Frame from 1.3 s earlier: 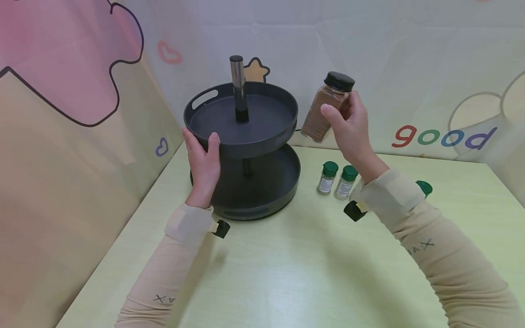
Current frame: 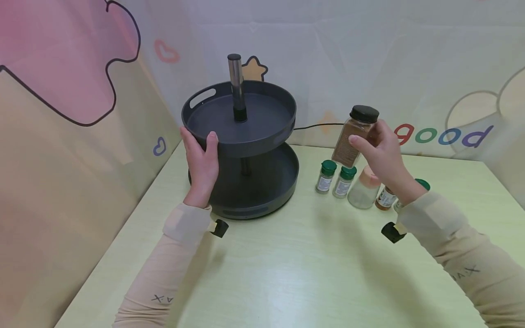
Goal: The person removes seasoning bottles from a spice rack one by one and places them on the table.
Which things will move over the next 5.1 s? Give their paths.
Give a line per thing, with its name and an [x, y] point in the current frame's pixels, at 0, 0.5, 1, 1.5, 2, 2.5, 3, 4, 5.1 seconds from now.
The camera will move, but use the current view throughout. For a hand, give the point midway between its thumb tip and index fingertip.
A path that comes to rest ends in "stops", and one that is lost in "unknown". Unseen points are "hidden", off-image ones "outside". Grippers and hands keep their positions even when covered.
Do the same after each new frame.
brown spice jar with black lid: [355, 136] [373, 141] [396, 146] [425, 151] [445, 157] [458, 164] [456, 173] [445, 192] [438, 200]
right hand: [349, 131] [365, 135] [387, 141] [415, 148] [434, 152] [447, 158] [445, 167] [433, 187] [432, 194]

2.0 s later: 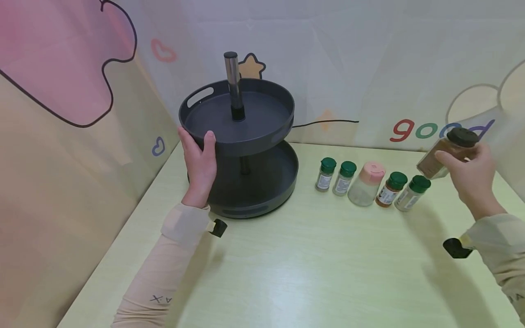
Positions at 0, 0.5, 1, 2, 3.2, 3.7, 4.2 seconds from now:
brown spice jar with black lid: [446, 153] [459, 161] [458, 169] [447, 189] [439, 197] stops
right hand: [435, 149] [448, 154] [446, 163] [434, 183] [433, 191] unknown

